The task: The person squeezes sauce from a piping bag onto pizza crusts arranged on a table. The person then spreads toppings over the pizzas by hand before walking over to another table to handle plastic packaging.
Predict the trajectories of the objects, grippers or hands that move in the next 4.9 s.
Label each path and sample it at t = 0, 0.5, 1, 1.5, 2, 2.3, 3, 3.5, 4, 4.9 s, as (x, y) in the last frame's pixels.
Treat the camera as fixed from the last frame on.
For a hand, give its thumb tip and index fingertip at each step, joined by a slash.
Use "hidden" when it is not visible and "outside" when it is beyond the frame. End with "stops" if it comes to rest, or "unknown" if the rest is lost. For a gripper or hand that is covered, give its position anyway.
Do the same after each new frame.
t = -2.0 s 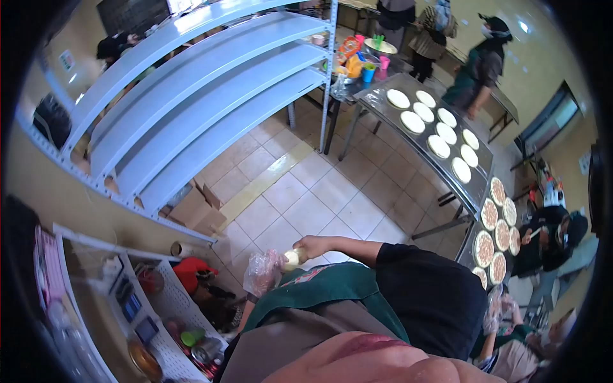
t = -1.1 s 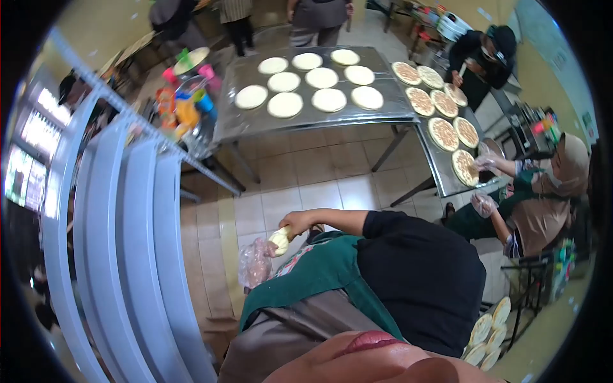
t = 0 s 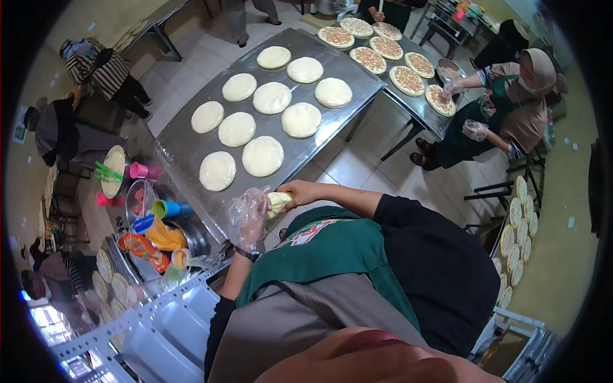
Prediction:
piping bag of pale yellow sauce: (276, 203) (386, 143) (399, 70) (382, 44) (371, 29) (366, 23) hidden hidden hidden hidden
left hand: (263, 200)/(265, 192) (390, 110)/(392, 128) (406, 60)/(409, 49) (385, 15)/(385, 9) (370, 13)/(367, 13) (364, 15)/(368, 16) (368, 20)/(366, 19) (371, 18)/(369, 17) (375, 22)/(374, 20) (382, 23)/(384, 23)
right hand: (286, 211)/(280, 201) (383, 163)/(374, 148) (395, 85)/(383, 71) (373, 35)/(369, 30) (358, 26)/(357, 25) (358, 29)/(357, 28) (353, 26)/(353, 23) (358, 28)/(357, 26) (365, 30)/(365, 28) (371, 32)/(370, 31)

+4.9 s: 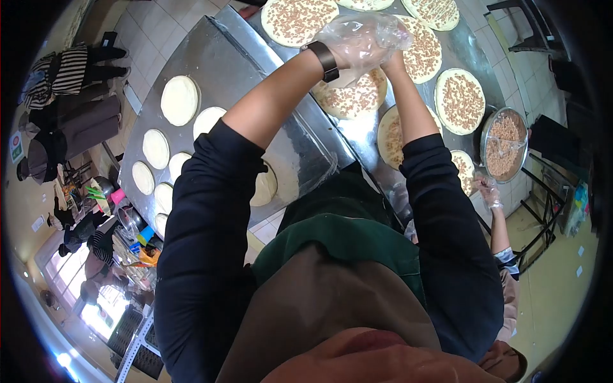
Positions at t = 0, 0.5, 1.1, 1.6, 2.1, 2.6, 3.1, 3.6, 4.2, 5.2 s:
piping bag of pale yellow sauce: hidden hidden hidden hidden hidden hidden hidden (400, 86) (424, 135) hidden
left hand: (378, 52)/(389, 43) (362, 61)/(373, 48) (367, 75)/(388, 63) (373, 79)/(395, 74) (384, 80)/(406, 75) (395, 80)/(412, 74) (407, 80)/(423, 74) (429, 68)/(429, 53) (465, 123)/(477, 102) (455, 106)/(477, 106)
right hand: (358, 43)/(361, 34) (357, 54)/(361, 42) (322, 84)/(327, 63) (341, 81)/(344, 64) (362, 74)/(369, 60) (383, 65)/(386, 52) (379, 75)/(386, 61) (385, 100)/(396, 60) (416, 115)/(425, 92) (427, 88)/(429, 81)

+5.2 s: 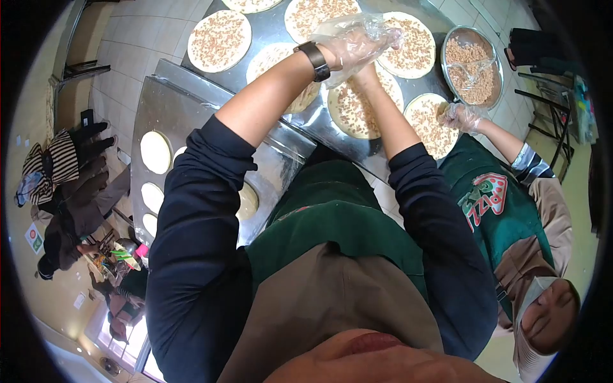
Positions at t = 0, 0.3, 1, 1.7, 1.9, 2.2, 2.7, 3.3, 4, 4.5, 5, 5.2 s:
left hand: (370, 52)/(395, 39) (365, 56)/(388, 42) (372, 51)/(395, 42) (378, 67)/(400, 59) (385, 77)/(404, 67) (375, 86)/(390, 74) (373, 91)/(391, 84) (392, 94)/(413, 88) (392, 118)/(412, 112) (394, 141)/(417, 134) (414, 129)/(426, 109) (431, 138)/(443, 122)
right hand: (345, 49)/(345, 40) (365, 44)/(364, 37) (353, 52)/(355, 43) (345, 69)/(346, 57) (371, 60)/(375, 47) (336, 77)/(343, 61) (348, 74)/(354, 60) (394, 70)/(396, 59) (350, 98)/(355, 85) (362, 111)/(367, 98) (364, 130)/(373, 107) (380, 110)/(386, 95)

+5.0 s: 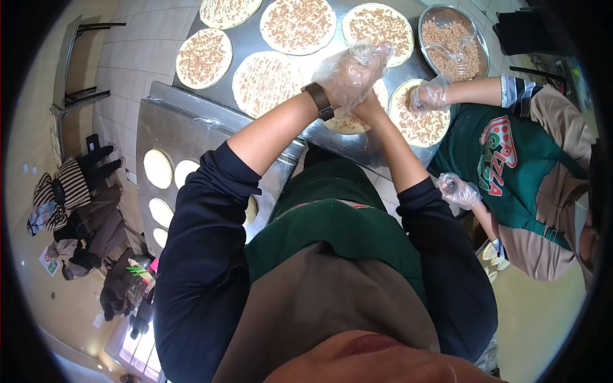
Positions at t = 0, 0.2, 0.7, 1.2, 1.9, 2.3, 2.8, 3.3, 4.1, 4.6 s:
left hand: (379, 76)/(385, 54) (391, 70)/(397, 50) (372, 78)/(395, 66) (369, 81)/(398, 70) (379, 90)/(401, 78) (386, 99)/(401, 86) (391, 55)/(402, 30) (365, 43)/(369, 50) (334, 33)/(340, 45) (209, 142)/(239, 134)
right hand: (335, 97)/(339, 74) (345, 73)/(347, 58) (329, 89)/(337, 72) (347, 84)/(353, 69) (355, 88)/(358, 76) (359, 95)/(364, 81) (354, 80)/(362, 60) (326, 55)/(327, 45) (324, 45)/(327, 34) (339, 158)/(324, 146)

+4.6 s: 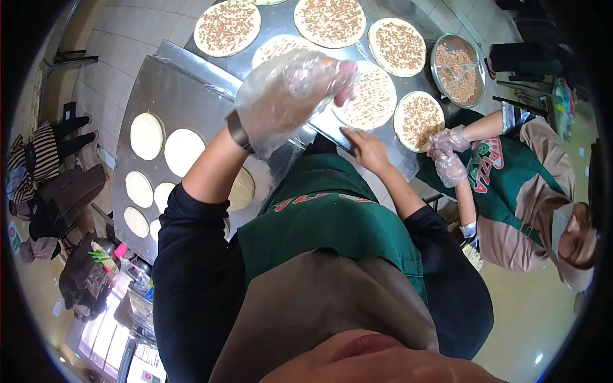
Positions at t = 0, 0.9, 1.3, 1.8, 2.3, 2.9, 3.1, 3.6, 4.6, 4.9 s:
piping bag of pale yellow sauce: hidden hidden hidden hidden (270, 300) (352, 309) (380, 323) (405, 315) (434, 288) (440, 290)
left hand: (352, 82)/(353, 89) (346, 229)/(355, 221) (317, 288)/(331, 280) (263, 318)/(279, 314) (245, 299)/(258, 297) (354, 306)/(345, 305) (387, 320)/(373, 321) (415, 310)/(404, 313) (451, 278)/(438, 282) (454, 284)/(439, 285)
right hand: (359, 143)/(348, 129) (382, 162)/(383, 158) (354, 181)/(347, 175) (348, 171)/(342, 164) (337, 202)/(337, 198) (373, 260)/(372, 257) (383, 261)/(381, 258) (413, 268)/(411, 264) (408, 274)/(407, 272) (397, 275)/(396, 273)

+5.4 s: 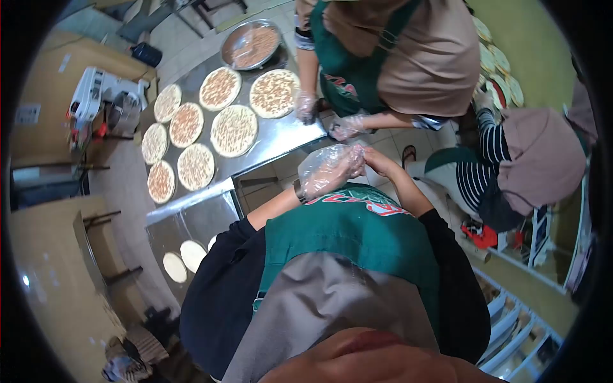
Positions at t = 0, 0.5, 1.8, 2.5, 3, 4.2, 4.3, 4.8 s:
piping bag of pale yellow sauce: (367, 166) (369, 171) (399, 156) (332, 152) (352, 118) hidden hidden (301, 96)
left hand: (353, 150)/(361, 166) (364, 154)/(363, 158) (386, 120)/(394, 152) (297, 111)/(310, 131) (368, 67)/(368, 79) (406, 80)/(405, 63) (390, 82)/(386, 64) (272, 69)/(278, 67)
right hand: (354, 152)/(344, 155) (364, 156)/(356, 161) (395, 147)/(385, 152) (336, 170)/(323, 148) (340, 144)/(332, 131) (375, 101)/(362, 95) (368, 105)/(357, 100) (308, 118)/(295, 111)

